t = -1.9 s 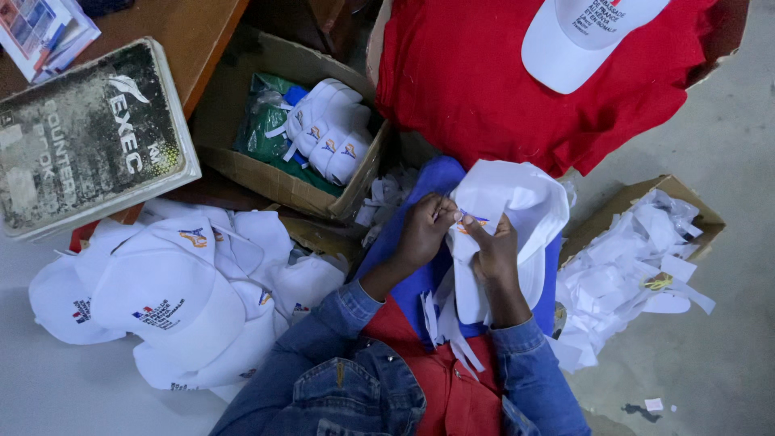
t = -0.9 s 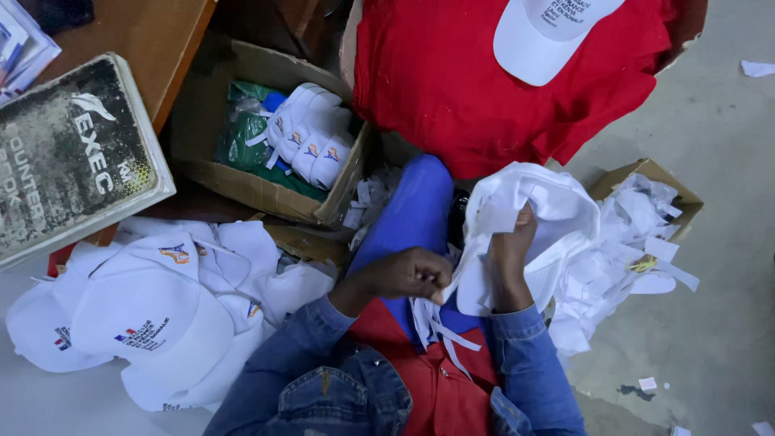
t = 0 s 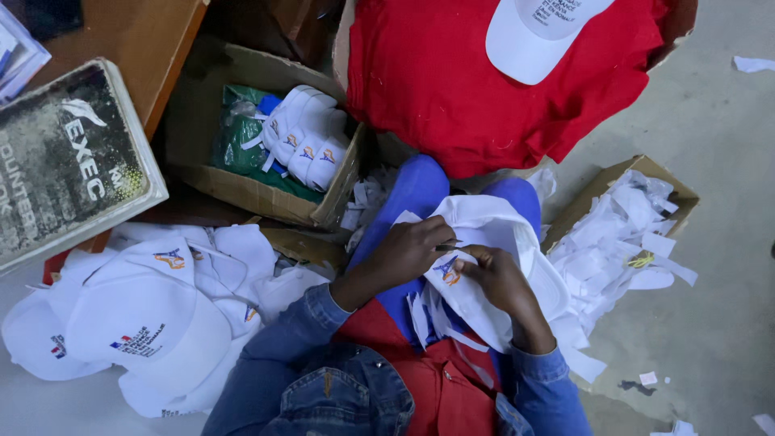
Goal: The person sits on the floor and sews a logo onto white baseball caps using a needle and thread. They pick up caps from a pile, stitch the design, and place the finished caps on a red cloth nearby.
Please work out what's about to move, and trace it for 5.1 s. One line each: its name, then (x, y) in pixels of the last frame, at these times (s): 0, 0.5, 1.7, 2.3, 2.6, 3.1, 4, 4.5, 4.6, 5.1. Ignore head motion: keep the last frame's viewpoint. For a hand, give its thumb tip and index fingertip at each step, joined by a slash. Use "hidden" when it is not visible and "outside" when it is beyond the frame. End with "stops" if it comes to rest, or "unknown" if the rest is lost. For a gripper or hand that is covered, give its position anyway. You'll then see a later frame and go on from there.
white baseball cap with embroidered logo: (496, 260) (494, 249) (494, 257) (461, 250) (454, 255) (505, 249) (442, 223) (440, 267) (424, 276) (116, 326)
long strip of white backing paper: hidden (448, 258) (380, 232) hidden hidden hidden hidden hidden hidden hidden
left hand: (443, 250)/(453, 240) (455, 260)/(447, 263) (387, 267)/(365, 262) (475, 292)/(480, 275) (480, 300)/(467, 294) (430, 318)/(417, 320) (413, 278)/(387, 267) (395, 301)/(404, 244) (384, 292)/(388, 256) (54, 339)/(37, 336)
right hand: (446, 266)/(445, 252) (478, 249)/(478, 233) (507, 296)/(501, 298) (476, 292)/(489, 306) (475, 302)/(489, 313) (534, 260)/(526, 264) (567, 240)/(506, 245) (462, 253)/(460, 217) (461, 248)/(459, 212) (467, 223)/(457, 219)

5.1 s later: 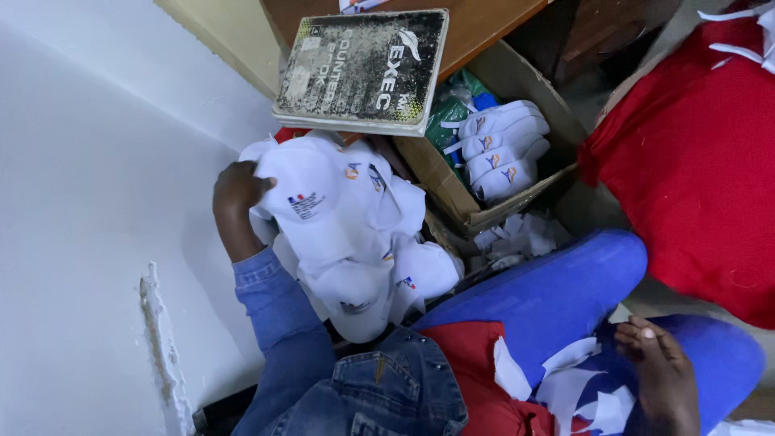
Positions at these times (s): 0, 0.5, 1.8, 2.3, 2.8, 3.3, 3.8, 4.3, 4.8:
white baseball cap with embroidered logo: (309, 196) (284, 193) stops
white baseball cap with loose straps: hidden hidden hidden (717, 193) (712, 244) (716, 227) (690, 317) (705, 325) (719, 320)
stack of white caps with brown tag: (763, 36) (763, 36) hidden (746, 208) (748, 258) (756, 240) outside outside outside
left hand: (280, 179)/(271, 169) (371, 131)/(369, 115) unknown
right hand: (646, 330)/(632, 318) (625, 338)/(618, 328) (635, 324)/(623, 315) outside/(758, 357) (703, 347)/(712, 336) (743, 288)/(764, 280) (682, 371)/(711, 417) (743, 345)/(755, 356) (769, 362)/outside

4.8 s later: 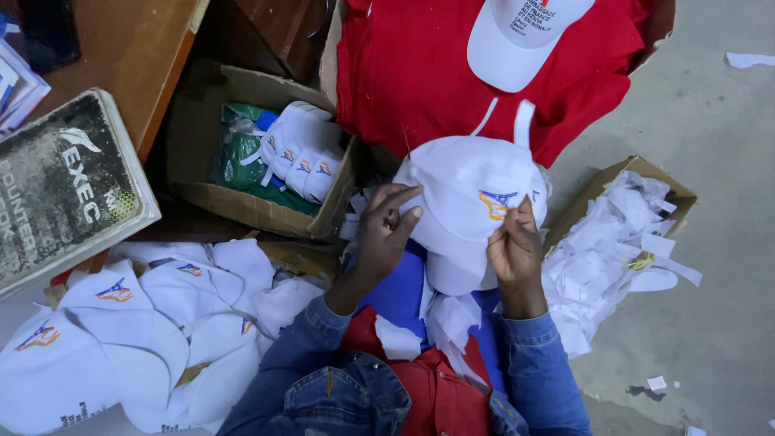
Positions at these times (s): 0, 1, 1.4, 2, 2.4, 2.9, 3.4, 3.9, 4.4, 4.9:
white baseball cap with loose straps: (466, 203) (444, 243) stops
small thread snips: hidden (444, 283) (443, 281) hidden hidden hidden hidden (429, 267) (442, 283) (445, 283)
left hand: (419, 212)/(418, 187) (441, 296)/(445, 272) (443, 291)/(448, 268) (438, 288)/(450, 268) (432, 287)/(449, 270) (430, 278)/(448, 264) (436, 288)/(453, 274) (431, 279)/(441, 259) (441, 292)/(443, 272) (445, 291)/(446, 269)
right hand: (510, 208)/(511, 189) (478, 270)/(457, 272) (480, 270)/(458, 271) (477, 268)/(456, 269) (477, 269)/(456, 267) (480, 270)/(461, 267) (481, 273)/(463, 272) (491, 269)/(476, 268) (500, 271)/(488, 271) (499, 280)/(489, 280)

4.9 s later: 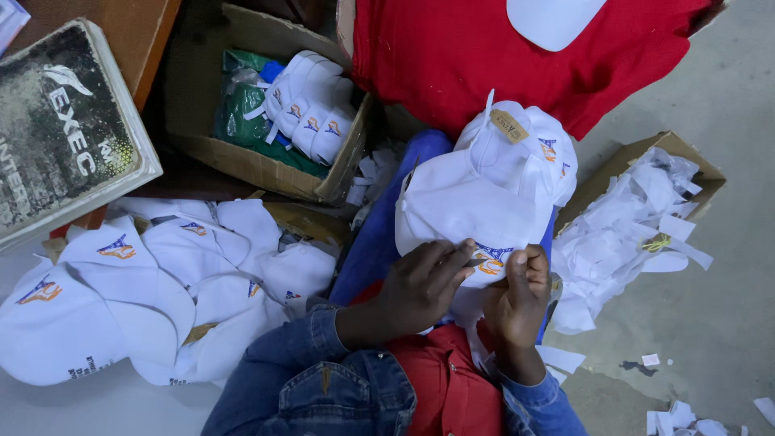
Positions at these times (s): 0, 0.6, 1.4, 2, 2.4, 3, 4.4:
white baseball cap with loose straps: (472, 214) (470, 214) (467, 212) (478, 244) (472, 235) (471, 231) (467, 226)
small thread snips: (472, 260) (471, 254) (392, 208) hidden hidden hidden hidden
left hand: (472, 269)/(475, 246) (464, 263)/(473, 245) (420, 228)/(430, 210) (361, 236)/(387, 220) (463, 250)/(469, 243) (432, 252)/(444, 241) (444, 244)/(437, 239)
right hand: (526, 258)/(513, 257) (520, 251)/(510, 253) (478, 260)/(484, 249) (504, 312)/(485, 292) (448, 279)/(446, 247) (456, 220)/(454, 230) (435, 237)/(451, 236)

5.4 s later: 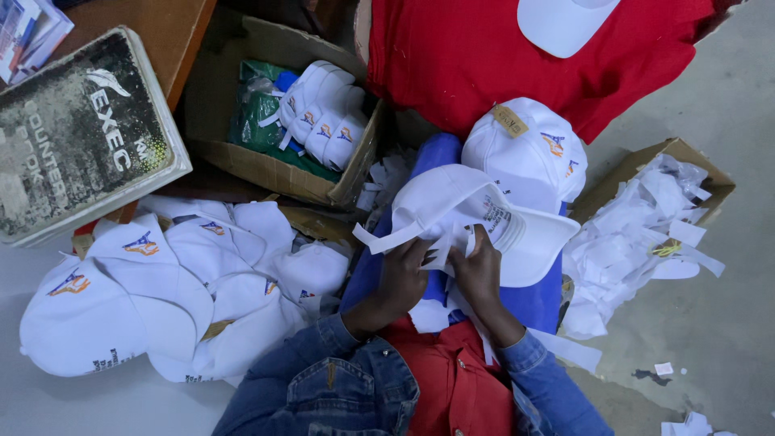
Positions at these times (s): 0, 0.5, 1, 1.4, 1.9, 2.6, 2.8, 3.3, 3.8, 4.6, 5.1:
white baseball cap with loose straps: (478, 220) (479, 221) (479, 223) (472, 226) (486, 256) (496, 219) (480, 231) (474, 240) (485, 228) (462, 230) (463, 259)
small thread snips: hidden hidden hidden hidden hidden hidden (457, 286) (470, 311) (483, 335) hidden hidden
torn piece of white backing paper: (438, 248) (437, 245) (435, 279) (402, 232) hidden hidden hidden hidden hidden hidden hidden
left hand: (428, 251)/(439, 237) (437, 246)/(435, 240) (441, 288)/(445, 274) (407, 248)/(406, 230) (392, 211)/(395, 199) (472, 259)/(464, 265) (471, 272)/(476, 274) (494, 258)/(492, 246) (492, 332)/(488, 333) (489, 290)/(464, 290) (435, 282)/(434, 279)
right hand: (449, 246)/(459, 234) (445, 237)/(460, 226) (456, 246)/(461, 227) (468, 245)/(482, 236) (488, 281)/(487, 267) (496, 288)/(501, 263) (508, 272)/(505, 262) (497, 260)/(492, 259) (535, 236)/(528, 243) (488, 280)/(494, 274) (515, 284)/(518, 265)

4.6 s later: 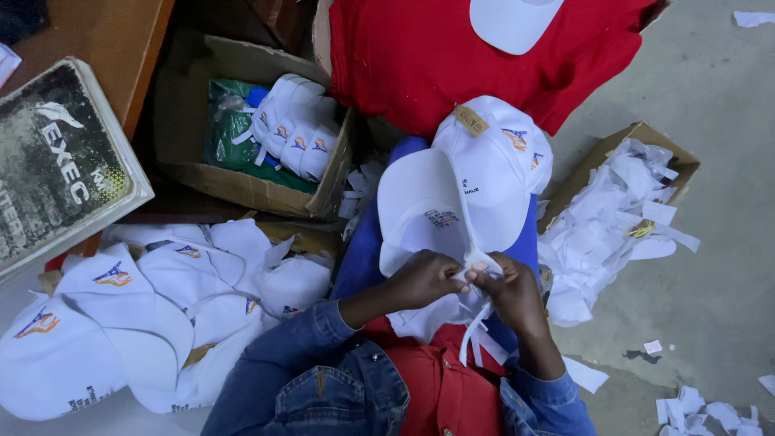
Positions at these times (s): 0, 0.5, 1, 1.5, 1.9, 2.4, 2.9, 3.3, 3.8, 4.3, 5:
white baseball cap with loose straps: (436, 230) (440, 259) (438, 260) (438, 262) (441, 279) (436, 261) (446, 262) stops
left hand: (467, 287)/(443, 289) (410, 285)/(409, 282) (468, 259)/(469, 254) (474, 265)/(475, 249) (478, 266)/(481, 262) (480, 243)/(462, 257) (429, 208)/(430, 214) (472, 250)/(478, 242) (457, 253)/(479, 250) (451, 256)/(469, 248) (453, 244)/(447, 273)
right hand: (465, 278)/(471, 271) (493, 279)/(494, 260) (476, 271)/(478, 244) (478, 278)/(471, 265) (482, 275)/(466, 266) (471, 264)/(467, 269) (489, 271)/(489, 259) (480, 258)/(481, 252) (488, 253)/(484, 250) (490, 271)/(490, 265) (480, 278)/(481, 272)

